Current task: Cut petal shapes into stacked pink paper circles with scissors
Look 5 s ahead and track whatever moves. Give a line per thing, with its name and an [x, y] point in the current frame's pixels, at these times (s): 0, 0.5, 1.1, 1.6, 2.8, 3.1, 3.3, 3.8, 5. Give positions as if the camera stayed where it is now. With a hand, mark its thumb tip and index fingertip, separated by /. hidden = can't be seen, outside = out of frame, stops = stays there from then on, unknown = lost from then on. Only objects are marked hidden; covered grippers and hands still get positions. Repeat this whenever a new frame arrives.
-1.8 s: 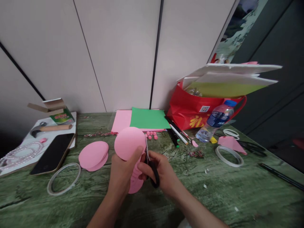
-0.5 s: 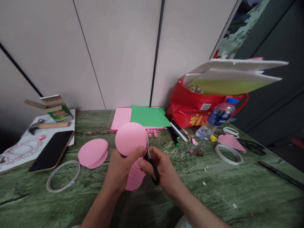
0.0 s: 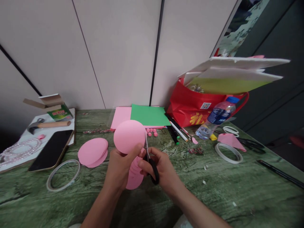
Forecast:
pink paper circle: [129, 137] [134, 138] [134, 136] [133, 139] [134, 135] [134, 138] [136, 139] [135, 138] [132, 140]
left hand: [143, 146]/[142, 151] [145, 148]/[144, 147] [143, 147]/[143, 153] [145, 148]/[144, 147] [143, 148]/[142, 155] [143, 149]/[142, 152] [145, 150]/[144, 150] [143, 149]/[143, 152] [145, 152]/[140, 142]
right hand: [135, 165]/[142, 159] [138, 165]/[145, 155] [138, 163]/[145, 158] [137, 168]/[144, 154] [137, 163]/[144, 161] [136, 166]/[143, 158] [137, 167]/[144, 154] [138, 164]/[145, 157] [137, 172]/[144, 159]

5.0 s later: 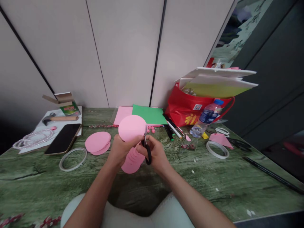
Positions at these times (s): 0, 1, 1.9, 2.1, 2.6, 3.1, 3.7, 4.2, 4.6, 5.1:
left hand: [142, 138]/[139, 132] [139, 135]/[136, 142] [140, 136]/[136, 142] [138, 134]/[135, 141] [140, 134]/[138, 141] [141, 135]/[138, 141] [139, 133]/[136, 141] [141, 136]/[141, 143] stops

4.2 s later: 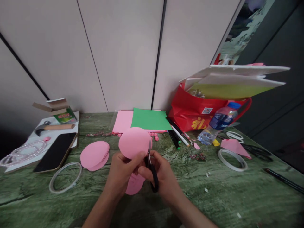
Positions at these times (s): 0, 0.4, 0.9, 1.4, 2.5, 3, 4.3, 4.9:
left hand: [144, 153]/[144, 161] [144, 153]/[143, 162] [143, 153]/[143, 159] [141, 151]/[140, 163] [144, 152]/[140, 164] [142, 150]/[138, 164] [142, 152]/[137, 163] [140, 148]/[135, 164]

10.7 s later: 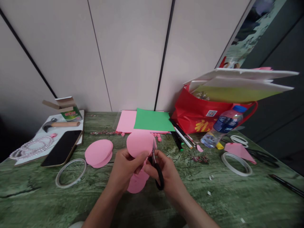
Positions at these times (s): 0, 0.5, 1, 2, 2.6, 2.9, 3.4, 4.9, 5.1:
left hand: [149, 152]/[144, 162] [147, 151]/[142, 160] [147, 151]/[141, 163] [145, 150]/[142, 159] [147, 151]/[142, 159] [148, 151]/[142, 157] [146, 150]/[141, 157] [147, 151]/[141, 160] [145, 151]/[141, 159]

